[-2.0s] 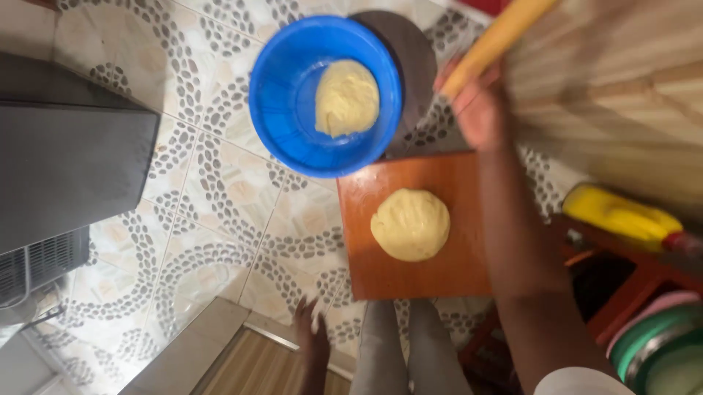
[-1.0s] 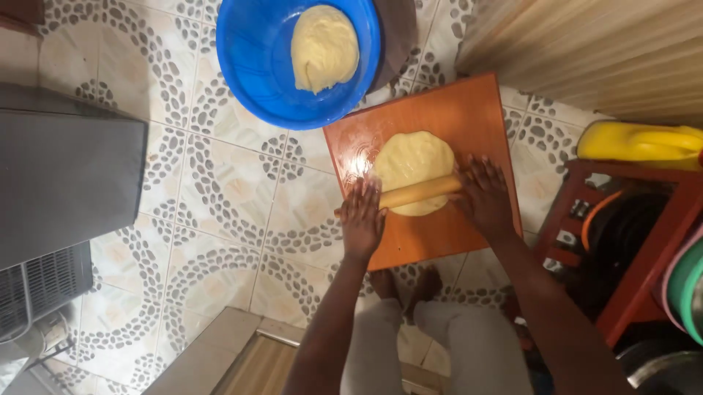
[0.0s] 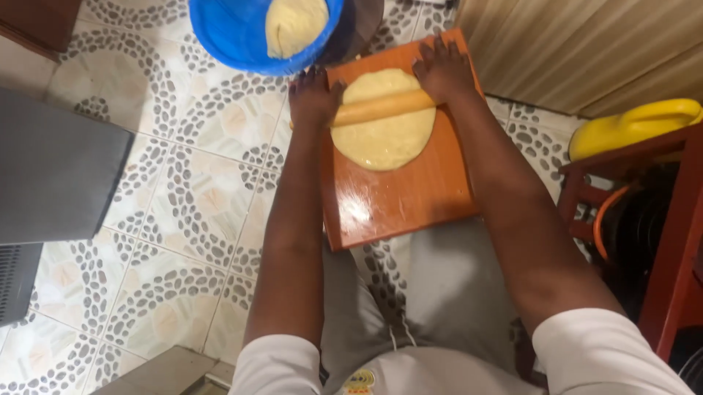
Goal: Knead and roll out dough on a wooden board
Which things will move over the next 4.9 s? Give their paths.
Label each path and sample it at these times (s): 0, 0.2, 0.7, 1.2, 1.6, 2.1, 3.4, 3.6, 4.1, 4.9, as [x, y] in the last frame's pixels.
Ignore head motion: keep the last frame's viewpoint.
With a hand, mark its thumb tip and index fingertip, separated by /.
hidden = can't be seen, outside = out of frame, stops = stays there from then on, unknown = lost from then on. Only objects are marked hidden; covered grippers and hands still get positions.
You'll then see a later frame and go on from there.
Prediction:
wooden rolling pin: [380, 108] [382, 103] [383, 112] [385, 161] [394, 185] [378, 86] [383, 168] [381, 186] [386, 178] [390, 223]
left hand: [341, 83]/[323, 67] [344, 79]/[327, 65] [343, 89]/[323, 60] [348, 169]/[333, 140] [343, 218]/[340, 196] [333, 109]/[321, 91] [341, 186]/[336, 157] [338, 206]/[330, 179] [359, 151]/[344, 123] [347, 235]/[345, 219]
right hand: [417, 62]/[422, 43] [414, 61]/[420, 41] [417, 73]/[427, 50] [434, 157]/[425, 136] [445, 193]/[445, 168] [426, 92]/[425, 61] [433, 172]/[432, 147] [443, 203]/[441, 183] [427, 147]/[436, 120] [432, 237]/[435, 211]

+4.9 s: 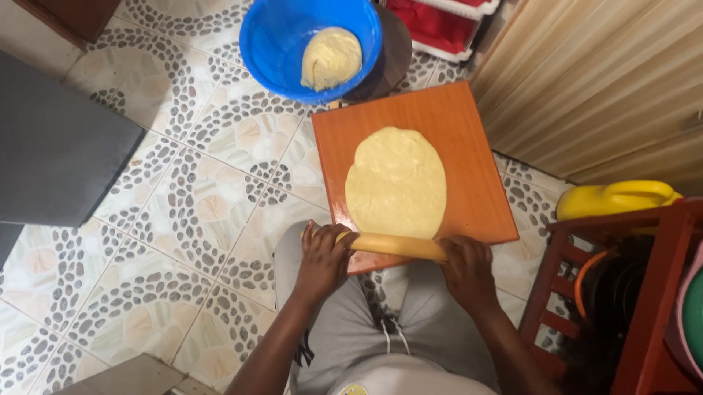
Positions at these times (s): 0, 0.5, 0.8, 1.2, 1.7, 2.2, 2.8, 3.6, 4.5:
wooden rolling pin: [397, 245] [399, 205] [400, 152] [399, 136] [411, 206] [417, 237] [559, 199] [504, 233] [432, 214]
square wooden board: [411, 176] [411, 176] [411, 176] [411, 176] [411, 176] [410, 181] [424, 184] [442, 211] [446, 212]
flattened round of dough: [397, 184] [397, 184] [397, 184] [397, 184] [397, 184] [397, 184] [413, 191] [423, 207] [430, 205]
left hand: [356, 250]/[357, 235] [358, 200]/[355, 178] [358, 115]/[342, 86] [362, 85]/[350, 56] [397, 230]/[368, 182] [318, 156]/[309, 151] [346, 150]/[332, 147] [391, 138]/[388, 131] [412, 253]/[380, 215]
right hand: [434, 263]/[439, 239] [443, 204]/[443, 180] [445, 113]/[457, 93] [445, 73]/[450, 53] [458, 209]/[459, 185] [455, 256]/[468, 234] [517, 230]/[523, 233] [499, 292]/[521, 284] [461, 214]/[457, 176]

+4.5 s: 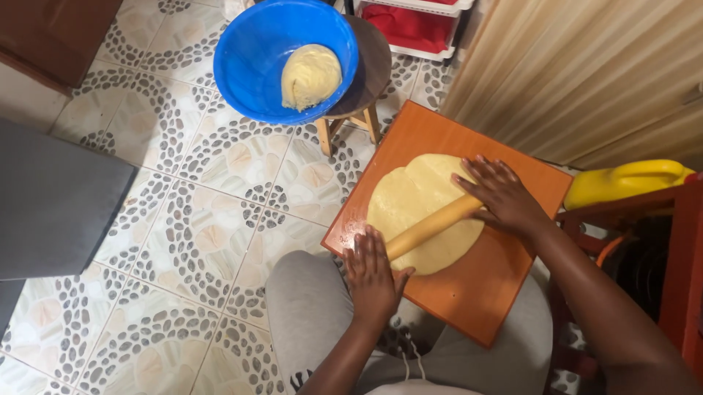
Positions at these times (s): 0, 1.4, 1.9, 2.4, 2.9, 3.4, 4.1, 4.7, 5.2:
wooden rolling pin: [433, 225] [423, 211] [458, 240] [449, 241] [485, 273] [477, 288] [428, 206] [410, 233] [392, 266]
left hand: [417, 270]/[378, 234] [403, 235]/[367, 204] [445, 307]/[413, 258] [427, 262]/[394, 218] [460, 338]/[443, 280] [414, 315]/[418, 287] [382, 182]/[386, 159] [378, 205]/[375, 174] [349, 264]/[354, 233]
right hand: [463, 221]/[454, 181] [451, 170]/[441, 147] [507, 219]/[493, 199] [480, 192]/[471, 170] [528, 263]/[524, 236] [532, 297]/[532, 272] [452, 230]/[480, 207] [449, 235]/[472, 208] [430, 315]/[444, 284]

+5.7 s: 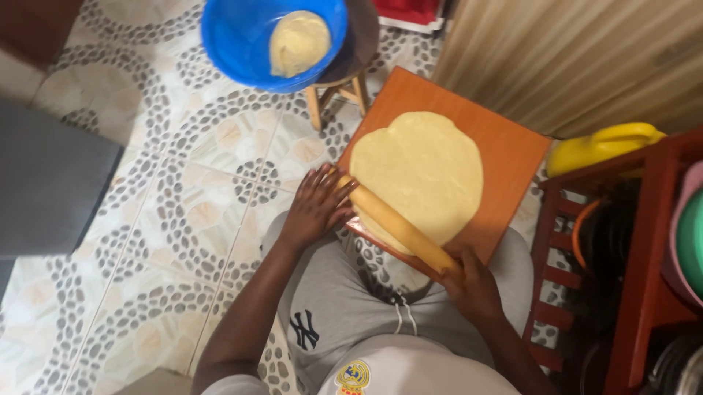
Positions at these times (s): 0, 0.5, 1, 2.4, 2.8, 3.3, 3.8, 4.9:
wooden rolling pin: [398, 226] [422, 200] [476, 170] [428, 162] [410, 108] [418, 135] [443, 180] [457, 240]
left hand: [352, 210]/[356, 182] [393, 181]/[405, 151] [469, 112]/[469, 78] [404, 176]/[378, 139] [339, 77]/[325, 75] [378, 124]/[360, 102] [421, 221]/[397, 183] [429, 285]/[417, 238]
right hand: [436, 273]/[446, 250] [459, 246]/[461, 222] [552, 176]/[574, 159] [467, 132]/[462, 107] [448, 21]/[451, 11] [440, 87]/[438, 70] [484, 179]/[478, 154] [512, 248]/[505, 228]

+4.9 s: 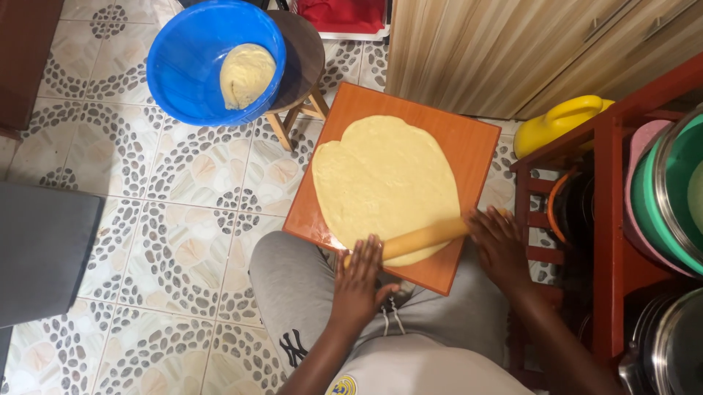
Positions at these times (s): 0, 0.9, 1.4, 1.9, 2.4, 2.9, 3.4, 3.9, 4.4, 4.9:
wooden rolling pin: [422, 238] [369, 156] [367, 187] [356, 217] [363, 234] [370, 266] [378, 236] [425, 214] [457, 196] [466, 160]
left hand: [400, 287]/[381, 243] [320, 142]/[321, 126] [318, 178]/[318, 157] [319, 225]/[317, 199] [332, 232]/[315, 202] [314, 262]/[315, 250] [347, 212]/[356, 188] [416, 170]/[425, 135] [449, 122]/[452, 95] [456, 136]/[456, 101]
right hand: [477, 237]/[467, 219] [420, 171]/[408, 146] [416, 187]/[412, 176] [399, 236]/[393, 210] [393, 248]/[402, 214] [429, 288]/[423, 262] [397, 281]/[415, 261] [477, 237]/[484, 219] [529, 199]/[541, 183] [485, 169]/[519, 151]

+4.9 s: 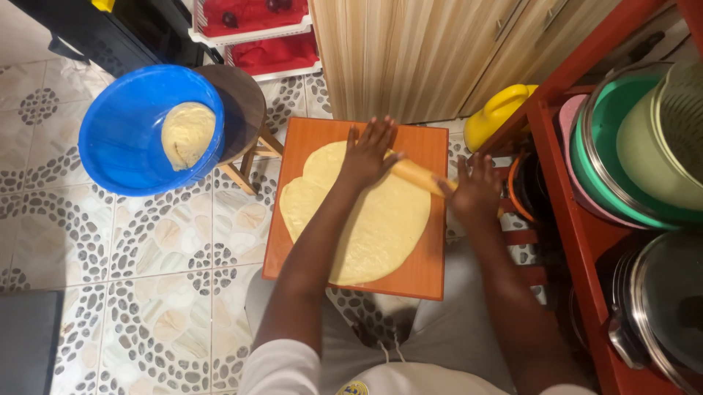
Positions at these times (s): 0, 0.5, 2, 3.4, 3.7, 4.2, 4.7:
wooden rolling pin: [417, 176] [408, 155] [337, 202] [379, 153] [385, 190] [410, 233] [373, 240]
left hand: [403, 156]/[394, 124] [329, 156]/[307, 118] [320, 234]/[285, 211] [359, 117]/[339, 98] [362, 198]/[340, 173] [405, 284]/[380, 249] [328, 235]/[314, 215]
right hand: [437, 180]/[463, 157] [426, 192]/[440, 168] [358, 185]/[350, 157] [415, 114]/[430, 100] [413, 172]/[417, 150] [458, 235]/[458, 217] [409, 240]/[409, 213]

